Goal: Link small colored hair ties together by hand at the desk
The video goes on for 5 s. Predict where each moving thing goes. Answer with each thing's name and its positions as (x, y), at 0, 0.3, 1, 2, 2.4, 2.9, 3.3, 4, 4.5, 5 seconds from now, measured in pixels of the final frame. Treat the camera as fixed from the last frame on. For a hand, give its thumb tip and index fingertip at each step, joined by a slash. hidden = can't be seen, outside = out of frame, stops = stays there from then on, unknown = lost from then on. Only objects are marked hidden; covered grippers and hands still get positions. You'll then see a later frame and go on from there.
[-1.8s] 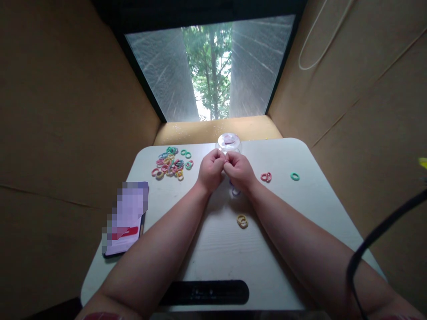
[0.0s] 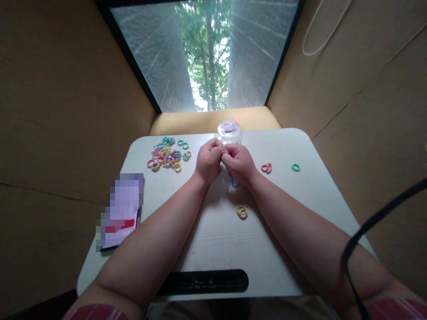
pink hair tie: (223, 149) (223, 150) (226, 150) (228, 150) (227, 150) (227, 152) (225, 155) (223, 151) (224, 153) (245, 194)
right hand: (222, 156)/(230, 161) (223, 155)/(230, 160) (225, 153)/(231, 158) (226, 153)/(233, 159) (225, 153)/(232, 160) (225, 154)/(232, 161) (224, 155)/(231, 161) (222, 157)/(226, 162) (224, 154)/(229, 162) (248, 214)/(250, 218)

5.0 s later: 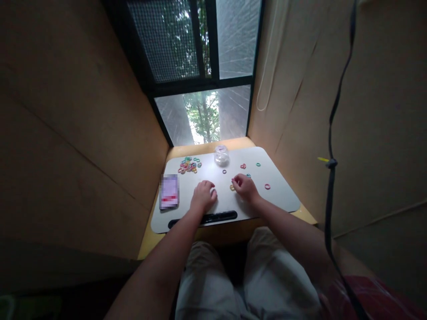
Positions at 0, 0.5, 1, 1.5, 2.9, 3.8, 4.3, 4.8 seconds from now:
pink hair tie: (233, 180) (249, 174) (266, 187) stops
left hand: (214, 190)/(214, 187) (213, 191)/(214, 188) (223, 199)/(227, 188) (228, 204)/(234, 186) (221, 196)/(221, 190) (202, 207)/(200, 211) stops
right hand: (232, 181)/(234, 184) (248, 173)/(248, 173) (237, 201)/(235, 187) (237, 200)/(235, 186) (275, 192)/(276, 195) (279, 197)/(279, 201) unknown

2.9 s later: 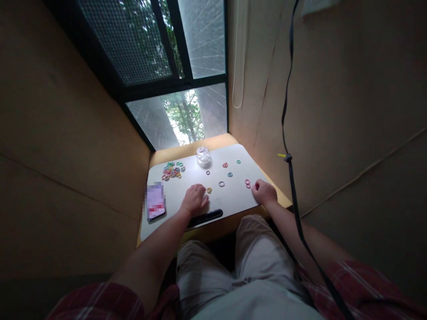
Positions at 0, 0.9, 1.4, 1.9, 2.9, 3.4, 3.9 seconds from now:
left hand: (206, 197)/(206, 192) (189, 211)/(188, 214) (189, 211)/(189, 216) (191, 212)/(190, 216) (194, 210)/(191, 214) (194, 210)/(190, 208) (193, 216)/(191, 218)

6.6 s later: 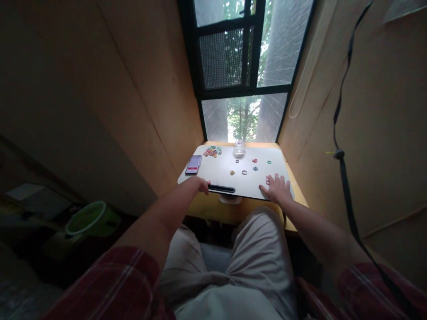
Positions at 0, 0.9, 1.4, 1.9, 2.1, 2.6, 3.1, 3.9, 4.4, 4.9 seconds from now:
pink hair tie: (268, 182) (268, 182) (268, 182) (264, 178) (264, 178) (265, 179) (259, 177) stops
yellow hair tie: hidden hidden hidden (214, 152) (213, 154) (211, 159) (218, 166) (221, 169) stops
left hand: (209, 196)/(211, 181) (209, 197)/(212, 182) (216, 177)/(211, 174) (220, 160)/(214, 154) (219, 160)/(214, 155) (211, 160)/(212, 160) (219, 167)/(220, 168) (221, 170)/(222, 170) stops
right hand: (261, 185)/(270, 175) (259, 183)/(268, 174) (260, 177)/(267, 170) (262, 178)/(267, 171) (263, 178)/(267, 171) (265, 179)/(267, 172) (234, 172)/(231, 165) (225, 171)/(223, 172) stops

